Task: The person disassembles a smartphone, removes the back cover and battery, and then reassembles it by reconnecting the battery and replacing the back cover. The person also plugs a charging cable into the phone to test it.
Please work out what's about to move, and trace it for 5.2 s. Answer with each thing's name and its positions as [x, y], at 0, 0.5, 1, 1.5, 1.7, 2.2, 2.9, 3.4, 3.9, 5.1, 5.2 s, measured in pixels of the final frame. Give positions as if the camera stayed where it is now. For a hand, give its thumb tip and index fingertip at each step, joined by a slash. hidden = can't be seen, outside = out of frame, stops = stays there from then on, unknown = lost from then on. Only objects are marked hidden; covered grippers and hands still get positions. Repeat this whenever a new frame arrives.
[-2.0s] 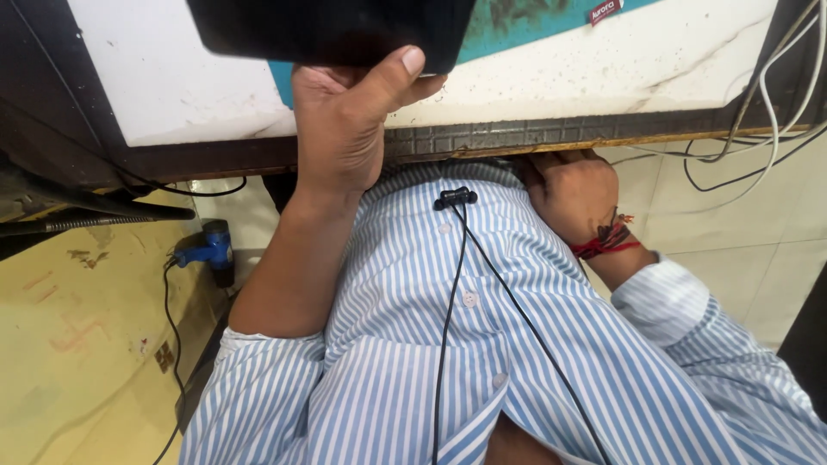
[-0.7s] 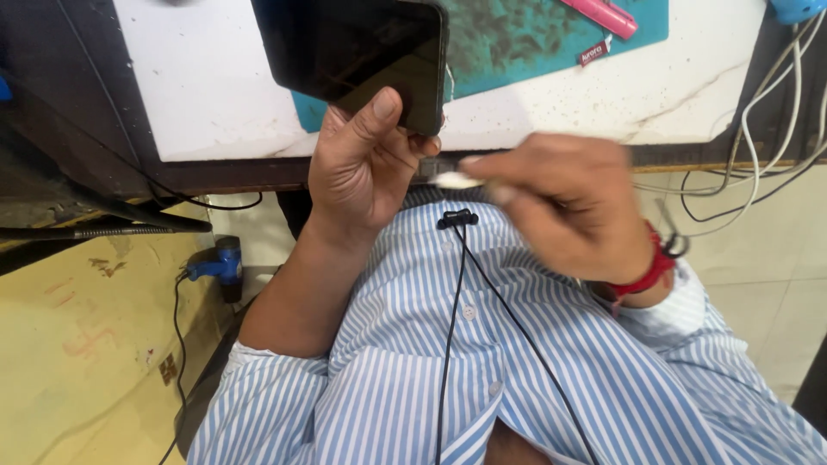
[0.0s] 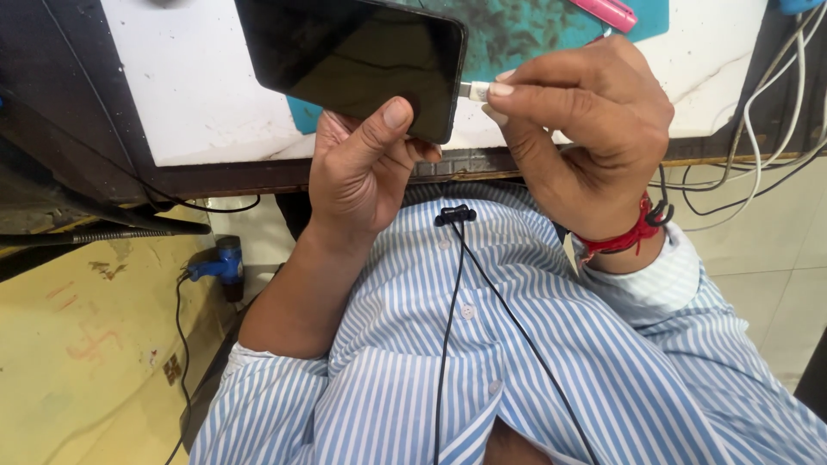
black smartphone: [351, 65] [360, 61] [406, 69] [415, 61] [415, 50] outside outside [483, 40] hidden hidden hidden
braided charging cable with white plug: [482, 92] [486, 100] [518, 152] [470, 173] [468, 168] [493, 180] [467, 139] [564, 172] hidden hidden hidden
left hand: [395, 103]/[409, 89] [411, 110]/[422, 93] [454, 147]/[454, 115] [291, 30]/[457, 13] [304, 2]/[447, 10] outside outside [362, 37]/outside [328, 101]/[442, 28] [313, 88]/[394, 63] [326, 90]/[404, 70]
right hand: [492, 98]/[500, 92] [505, 114]/[493, 107] [550, 89]/[531, 49] [502, 75]/[476, 58] [563, 27]/[534, 38] [406, 73]/[433, 91] [518, 269]/[525, 240] outside/[469, 52] [591, 240]/[541, 200] [579, 288]/[552, 252] [556, 255]/[529, 221]

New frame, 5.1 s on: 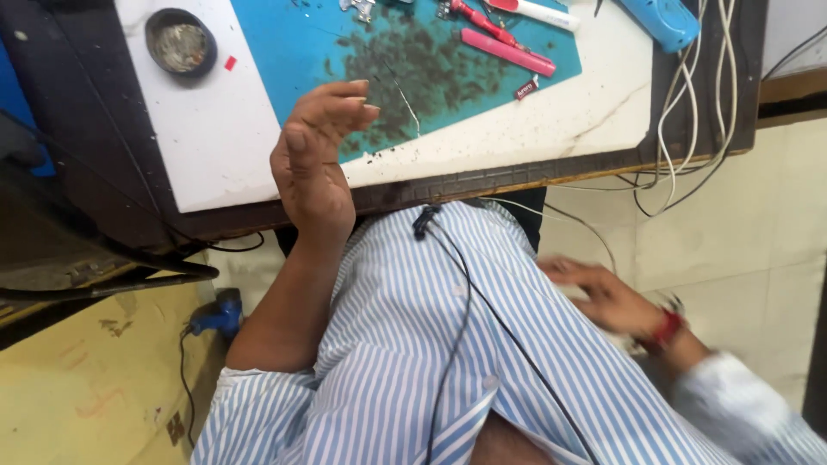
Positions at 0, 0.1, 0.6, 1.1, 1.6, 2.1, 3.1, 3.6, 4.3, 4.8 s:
black smartphone: hidden hidden hidden [468, 190] outside outside outside outside outside outside
braided charging cable with white plug: hidden hidden hidden hidden [462, 89] [429, 57] [424, 56] [429, 64] [426, 67] [427, 70]
left hand: [286, 128]/[355, 106] [298, 128]/[363, 111] [278, 137]/[340, 121] [246, 127]/[309, 102] outside outside outside outside outside outside
right hand: [550, 299]/[522, 268] [525, 269]/[496, 240] [526, 277]/[496, 247] [506, 205]/[465, 178] outside outside outside outside outside outside

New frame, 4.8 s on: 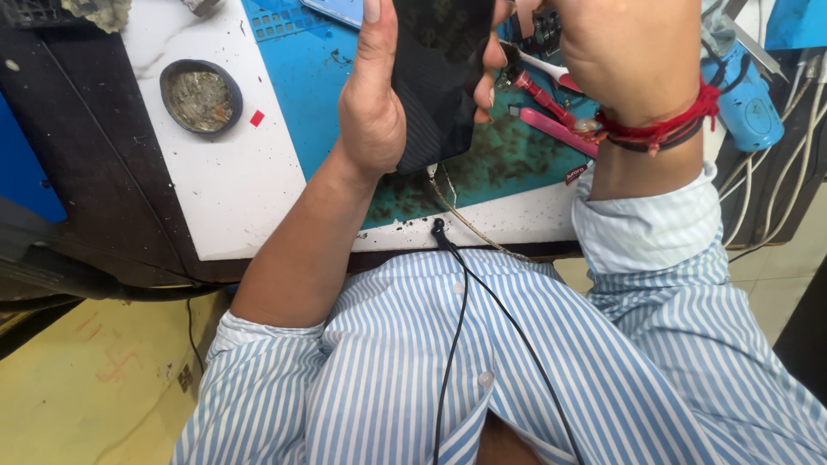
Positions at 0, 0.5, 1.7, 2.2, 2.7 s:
left hand: [367, 8]/[477, 25] [367, 6]/[480, 30] [373, 17]/[478, 33] [374, 14]/[479, 36] [367, 22]/[479, 46]

